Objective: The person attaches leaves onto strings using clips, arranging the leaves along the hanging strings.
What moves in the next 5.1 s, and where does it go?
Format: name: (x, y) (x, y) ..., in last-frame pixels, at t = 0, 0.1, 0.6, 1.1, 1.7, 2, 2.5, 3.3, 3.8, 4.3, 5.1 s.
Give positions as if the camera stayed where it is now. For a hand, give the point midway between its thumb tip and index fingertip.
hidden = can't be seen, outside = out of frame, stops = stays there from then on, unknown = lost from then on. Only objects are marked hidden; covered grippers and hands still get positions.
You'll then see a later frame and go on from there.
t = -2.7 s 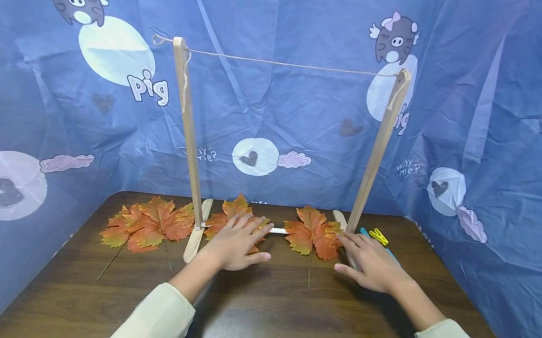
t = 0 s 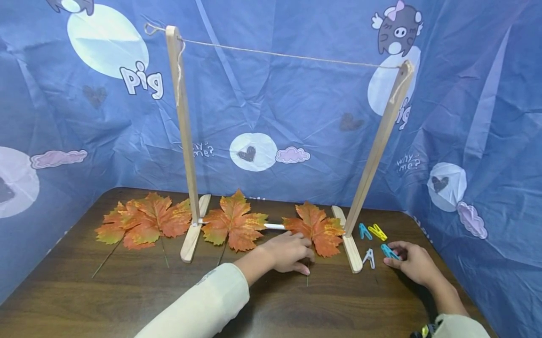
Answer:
orange maple leaf: (314, 228) (314, 228) (314, 225) (317, 216) (319, 194) (316, 195) (322, 211) (320, 194) (318, 178) (321, 165) (337, 152)
turquoise plastic clip: (390, 253) (390, 252) (390, 245) (384, 234) (373, 222) (367, 208) (362, 183) (367, 119) (370, 76) (371, 52) (376, 49)
left hand: (307, 264) (307, 264) (310, 259) (316, 243) (318, 219) (320, 204) (319, 186) (322, 155) (321, 136) (327, 124) (344, 109)
right hand: (378, 250) (378, 249) (379, 241) (374, 230) (365, 219) (360, 206) (355, 177) (357, 112) (364, 73) (366, 48) (370, 39)

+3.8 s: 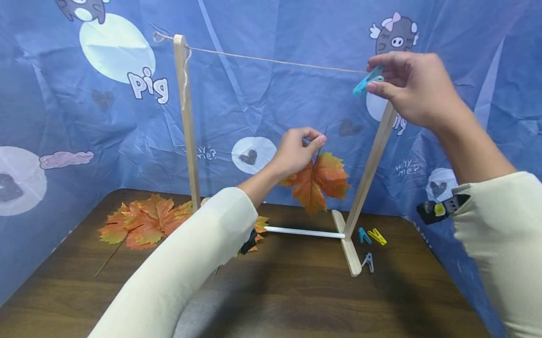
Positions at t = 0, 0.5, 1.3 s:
orange maple leaf: (318, 180) (320, 168) (336, 155)
turquoise plastic clip: (367, 83) (368, 60) (373, 57)
left hand: (321, 140) (327, 128) (343, 114)
right hand: (361, 80) (363, 57) (368, 48)

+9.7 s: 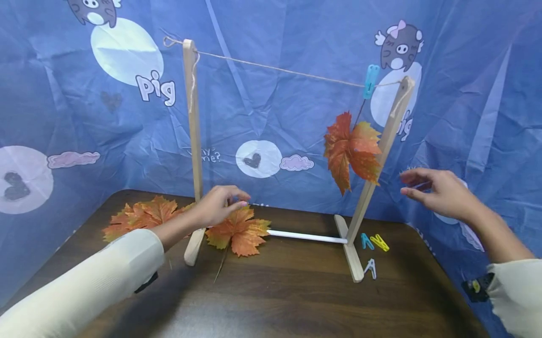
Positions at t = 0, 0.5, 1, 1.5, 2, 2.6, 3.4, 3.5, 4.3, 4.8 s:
orange maple leaf: (240, 231) (240, 231) (240, 226) (239, 225) (240, 219) (243, 218) (246, 216) (250, 216) (257, 215) (270, 207)
pale grey plastic clip: (370, 268) (370, 268) (370, 268) (371, 267) (370, 269) (374, 272) (362, 261) (358, 256) (340, 222) (331, 184)
left hand: (248, 200) (231, 242) (226, 261) (231, 258) (239, 250) (245, 248) (252, 236) (254, 233) (274, 198) (285, 174)
right hand: (391, 183) (362, 238) (361, 269) (359, 270) (363, 270) (365, 272) (353, 260) (349, 255) (332, 219) (325, 184)

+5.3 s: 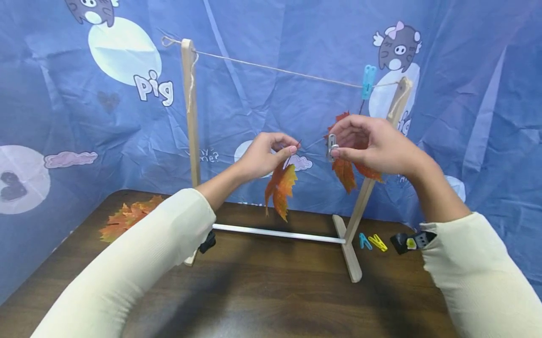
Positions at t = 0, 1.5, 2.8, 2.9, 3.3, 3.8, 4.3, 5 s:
orange maple leaf: (281, 186) (317, 155) (320, 150) (321, 149) (319, 146) (324, 145) (323, 145) (318, 144)
pale grey plastic clip: (332, 147) (343, 62) (337, 70) (337, 70) (338, 72) (336, 76) stops
left hand: (294, 149) (320, 114) (323, 106) (323, 104) (323, 101) (325, 101) (324, 103) (310, 117)
right hand: (326, 148) (340, 54) (333, 63) (333, 64) (332, 65) (333, 68) (333, 68) (342, 68)

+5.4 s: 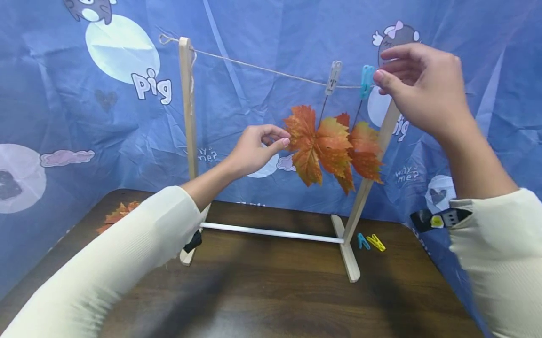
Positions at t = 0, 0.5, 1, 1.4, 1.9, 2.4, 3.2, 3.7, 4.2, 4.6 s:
orange maple leaf: (151, 206) (151, 206) (151, 206) (151, 206) (151, 206) (151, 206) (167, 211) stops
left hand: (286, 141) (255, 174) (233, 205) (208, 220) (179, 228) (171, 243) (173, 247) (169, 250) (169, 249) (171, 243)
right hand: (371, 71) (415, 94) (409, 148) (388, 187) (374, 215) (368, 233) (365, 235) (365, 238) (368, 239) (370, 235)

